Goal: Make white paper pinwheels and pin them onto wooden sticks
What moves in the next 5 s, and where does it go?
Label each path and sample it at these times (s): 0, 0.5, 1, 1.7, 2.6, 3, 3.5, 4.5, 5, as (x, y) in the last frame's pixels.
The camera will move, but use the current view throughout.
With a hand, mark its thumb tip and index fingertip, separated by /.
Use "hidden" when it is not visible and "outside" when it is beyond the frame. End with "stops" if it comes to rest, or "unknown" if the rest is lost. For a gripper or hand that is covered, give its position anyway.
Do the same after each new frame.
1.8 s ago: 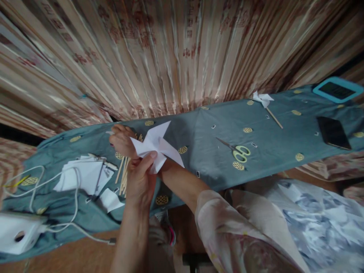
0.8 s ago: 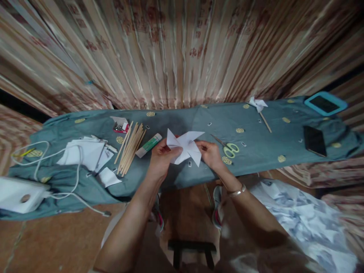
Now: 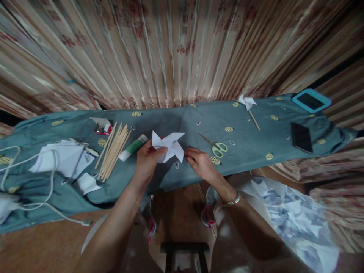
white paper pinwheel: (168, 147) (167, 147) (169, 147) (168, 146) (170, 146) (175, 144) (179, 144) (184, 148) (184, 149)
small metal thumbtack: hidden hidden hidden hidden hidden hidden (196, 150) (186, 153) (187, 153)
left hand: (169, 148)/(163, 140) (168, 147)/(163, 139) (169, 148)/(164, 140) (168, 148)/(163, 139) (171, 147)/(165, 139) (176, 145)/(170, 137) (180, 146)/(173, 137) (188, 151)/(180, 141) (189, 153)/(181, 142)
right hand: (187, 157)/(181, 156) (187, 159)/(182, 158) (183, 162)/(182, 165) (183, 162)/(179, 163) (184, 161)/(183, 164) (186, 160)/(185, 162) (198, 151)/(198, 152) (189, 155)/(188, 156) (189, 156)/(189, 157)

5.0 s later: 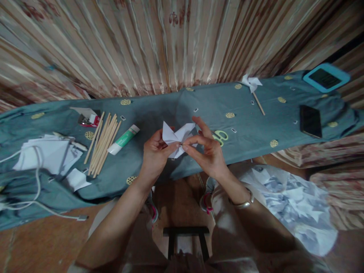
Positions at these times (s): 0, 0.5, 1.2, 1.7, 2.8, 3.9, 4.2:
white paper pinwheel: (178, 140) (178, 139) (163, 132) (165, 133) (170, 135) (183, 135) (187, 136)
small metal thumbtack: (181, 143) (182, 144) hidden hidden hidden hidden (193, 140)
left hand: (183, 143)/(174, 131) (182, 143)/(175, 132) (164, 133)/(159, 127) (165, 134)/(160, 127) (171, 137)/(165, 129) (184, 138)/(181, 134) (189, 139)/(186, 134)
right hand: (184, 147)/(183, 148) (184, 147)/(183, 147) (190, 150)/(188, 152) (187, 146)/(184, 145) (188, 150)/(186, 152) (199, 145)/(197, 145) (200, 145)/(195, 146)

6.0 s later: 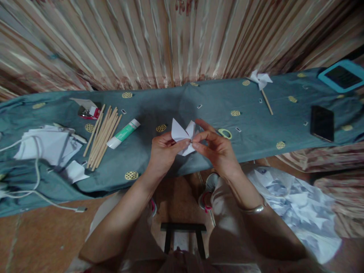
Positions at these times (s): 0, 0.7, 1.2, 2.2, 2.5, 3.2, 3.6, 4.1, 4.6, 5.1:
right hand: (192, 144)/(192, 143) (192, 145)/(193, 144) (192, 144)/(193, 144) (194, 144)/(199, 140) (191, 143)/(197, 131) (190, 146)/(198, 145) (190, 145)/(193, 142) stops

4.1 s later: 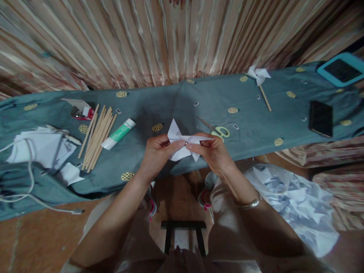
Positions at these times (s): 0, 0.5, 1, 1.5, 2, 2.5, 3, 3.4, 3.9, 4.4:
white paper pinwheel: (185, 143) (185, 142) (186, 143) (186, 143) (186, 143) (186, 143) (184, 143) (180, 143) (173, 140) (178, 133)
left hand: (187, 143)/(184, 142) (188, 143)/(185, 142) (187, 143)/(184, 143) (187, 143)/(184, 145) (188, 143)/(184, 142) (190, 146)/(185, 140) (188, 146)/(184, 139) (186, 145)/(181, 139) (179, 142)/(174, 135) (108, 115)/(115, 118)
right hand: (184, 147)/(188, 142) (184, 147)/(188, 142) (185, 146)/(188, 142) (185, 147)/(189, 142) (186, 145)/(190, 142) (186, 144)/(189, 142) (184, 145)/(183, 139) (181, 144)/(180, 136) (174, 142)/(173, 138) (177, 133)/(178, 130)

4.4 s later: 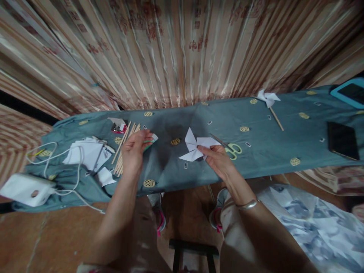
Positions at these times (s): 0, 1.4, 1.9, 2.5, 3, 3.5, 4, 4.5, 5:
white paper pinwheel: (197, 147) (200, 146) (210, 153) (197, 180) (196, 176) stops
wooden stick: hidden hidden (179, 187) (191, 190) (191, 191) stops
right hand: (197, 147)/(197, 145) (201, 146)/(200, 143) (212, 153)/(210, 152) (202, 180)/(200, 179) (200, 176)/(197, 175) stops

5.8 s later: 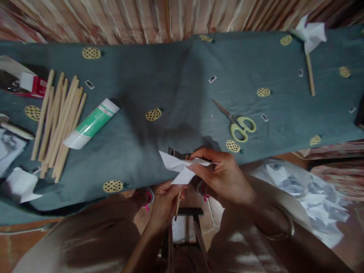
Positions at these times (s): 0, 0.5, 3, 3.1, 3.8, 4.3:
white paper pinwheel: (185, 166) (183, 159) (183, 158) (183, 156) (196, 93) (196, 53)
small metal thumbtack: hidden hidden hidden hidden (194, 93) (196, 53)
wooden stick: (180, 191) (182, 203) (182, 203) (182, 203) (191, 167) (184, 139)
left hand: (186, 182)/(185, 188) (189, 188)/(185, 184) (191, 186)/(187, 182) (191, 187)/(187, 183) (201, 142)/(196, 144) (199, 116)/(189, 113)
right hand: (189, 164)/(188, 166) (185, 159)/(185, 158) (177, 163)/(183, 158) (177, 164)/(184, 159) (244, 102)/(212, 115) (176, 155)/(178, 162)

